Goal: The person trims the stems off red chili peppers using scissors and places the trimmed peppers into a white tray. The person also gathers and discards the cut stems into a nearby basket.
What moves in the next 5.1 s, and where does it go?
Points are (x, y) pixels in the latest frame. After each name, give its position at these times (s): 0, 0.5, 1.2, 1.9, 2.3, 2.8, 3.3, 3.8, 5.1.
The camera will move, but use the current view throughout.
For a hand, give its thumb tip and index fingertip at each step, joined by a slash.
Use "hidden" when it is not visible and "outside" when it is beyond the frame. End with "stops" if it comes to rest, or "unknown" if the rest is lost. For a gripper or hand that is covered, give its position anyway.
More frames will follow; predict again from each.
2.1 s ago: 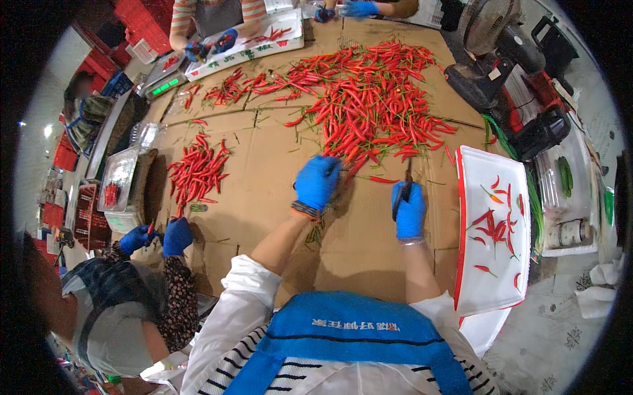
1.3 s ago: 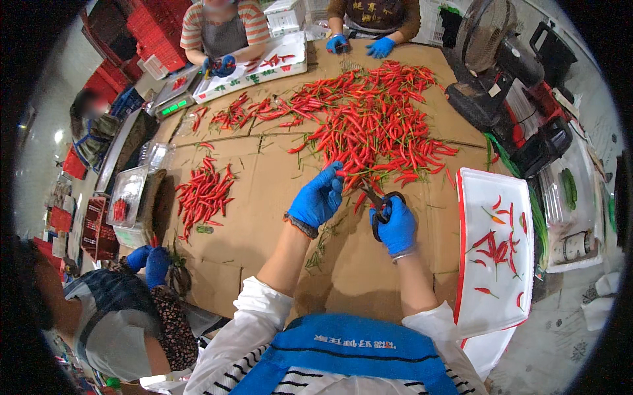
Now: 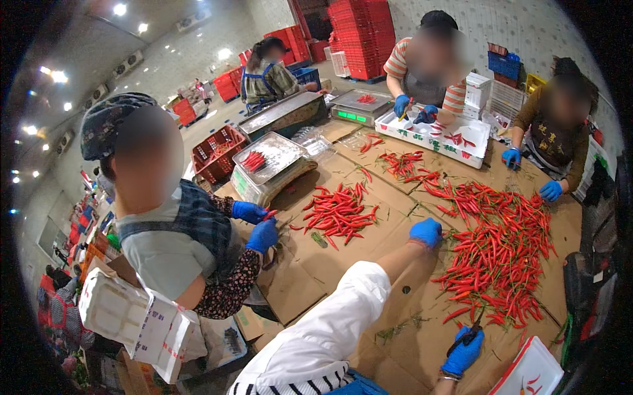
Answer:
red chili pepper: hidden (455, 262) (470, 292) hidden hidden hidden hidden hidden hidden
left hand: (441, 234)/(436, 233) (451, 256)/(461, 257) (465, 287)/(472, 287) (392, 220)/(397, 219) (374, 239)/(376, 236) (381, 287)/(379, 296) (383, 290)/(376, 299) (380, 293)/(373, 299) (381, 293)/(376, 294)
right hand: (467, 330)/(474, 330) (458, 327)/(468, 330) (455, 329)/(468, 330) (468, 322)/(476, 321) (472, 319)/(478, 320) (476, 318)/(488, 315) (474, 321)/(488, 317) (473, 324)/(485, 313) (475, 318)/(485, 316)

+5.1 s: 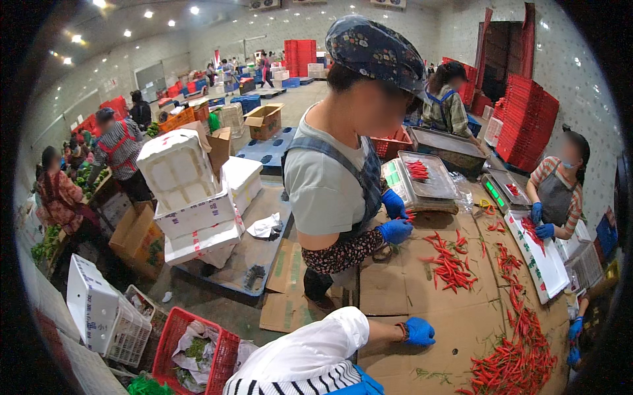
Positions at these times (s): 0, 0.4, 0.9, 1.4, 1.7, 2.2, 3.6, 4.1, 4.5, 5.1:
red chili pepper: hidden hidden hidden (487, 375) (493, 382) (489, 390) hidden hidden hidden hidden
small bunch of red chili peppers: hidden hidden hidden hidden hidden hidden (502, 344) (496, 374) (486, 384) outside
left hand: (432, 342)/(425, 339) (430, 342)/(424, 341) (441, 346)/(438, 346) (482, 374)/(487, 376) (490, 378)/(496, 377) (494, 387)/(488, 391) (506, 350)/(497, 355) (510, 361)/(505, 369) (500, 371)/(496, 379) (485, 391)/outside

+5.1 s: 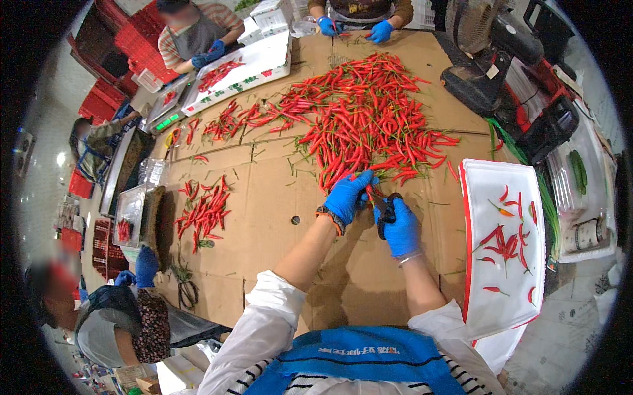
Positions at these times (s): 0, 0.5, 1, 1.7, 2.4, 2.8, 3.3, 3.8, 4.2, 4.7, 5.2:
small bunch of red chili peppers: (369, 190) (361, 184) (354, 193) (220, 179) hidden hidden hidden hidden hidden hidden hidden
red chili pepper: hidden hidden hidden hidden (331, 178) (359, 185) (244, 173) hidden hidden hidden hidden
red chili pepper: hidden hidden hidden hidden hidden hidden hidden hidden hidden (336, 159) (358, 172)
left hand: (367, 171)/(374, 178) (371, 183)/(374, 180) (354, 194)/(358, 181) (243, 193)/(232, 179) (332, 167)/(334, 162) (354, 186)/(360, 182) (260, 173)/(254, 166) (336, 170)/(330, 157) (336, 171)/(331, 165) (325, 151)/(333, 144) (349, 162)/(355, 154)

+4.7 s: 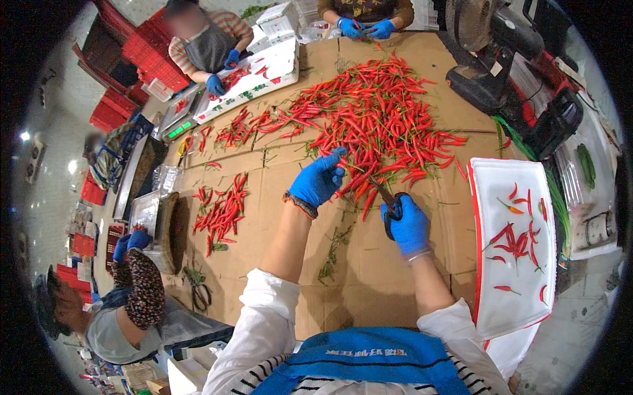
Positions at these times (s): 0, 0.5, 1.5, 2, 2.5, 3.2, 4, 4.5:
red chili pepper: (343, 163) (365, 175) (245, 179) hidden hidden hidden hidden hidden
small bunch of red chili peppers: hidden hidden hidden (330, 185) (337, 177) (354, 182) (344, 178) (360, 183)
left hand: (332, 155)/(340, 148) (356, 165)/(361, 158) (252, 179)/(260, 175) (336, 191)/(324, 189) (339, 179)/(337, 177) (354, 189)/(352, 180) (334, 165)/(338, 157) (348, 170)/(352, 165)

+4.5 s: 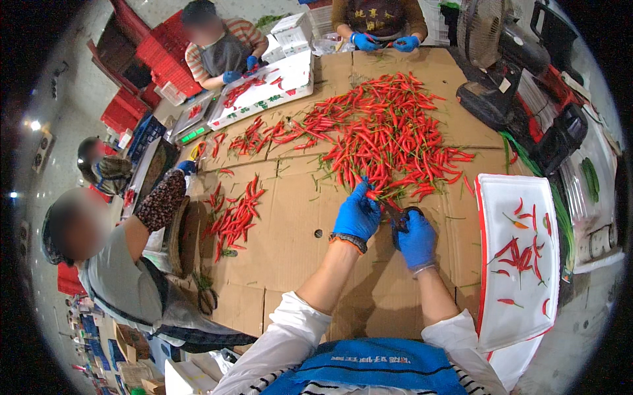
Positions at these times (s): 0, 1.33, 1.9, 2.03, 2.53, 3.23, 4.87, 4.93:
small bunch of red chili peppers: hidden (345, 177) (342, 197) (340, 202) (327, 198) (365, 193) (370, 198) (369, 199)
left hand: (361, 183)/(365, 178) (353, 182)/(341, 167) (342, 207)/(332, 203) (340, 212)/(330, 209) (332, 205)/(332, 204) (353, 181)/(365, 177) (361, 190)/(368, 186) (358, 191)/(365, 187)

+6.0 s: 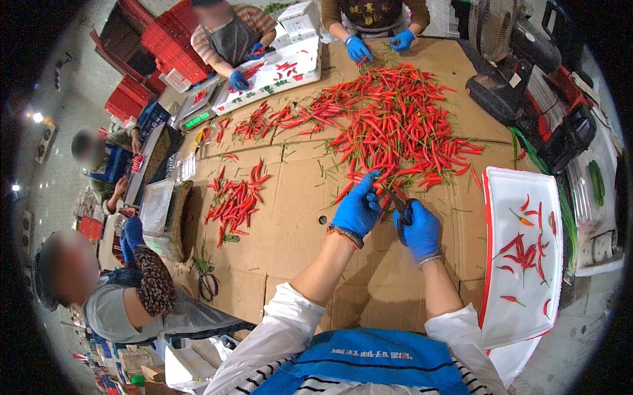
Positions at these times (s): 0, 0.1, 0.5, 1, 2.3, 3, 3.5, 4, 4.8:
black scissors: (402, 208) (406, 209) (418, 204) (414, 205) (406, 206) (411, 208) (417, 206) (417, 208) (410, 205)
red chili pepper: hidden hidden hidden (332, 164) (360, 165) (377, 175) (289, 169) hidden hidden
left hand: (367, 176)/(374, 172) (356, 171)/(363, 168) (329, 194)/(326, 184) (331, 173)/(332, 169) (361, 165)/(370, 154) (379, 179)/(385, 165) (286, 175)/(287, 159) (357, 168)/(349, 155) (355, 182)/(358, 178)
right hand: (397, 214)/(408, 211) (399, 213)/(408, 213) (409, 207)/(417, 208) (406, 207)/(416, 210) (400, 210)/(413, 204) (399, 210)/(414, 205) (406, 206)/(416, 206) (406, 207)/(416, 210) (400, 207)/(412, 205)

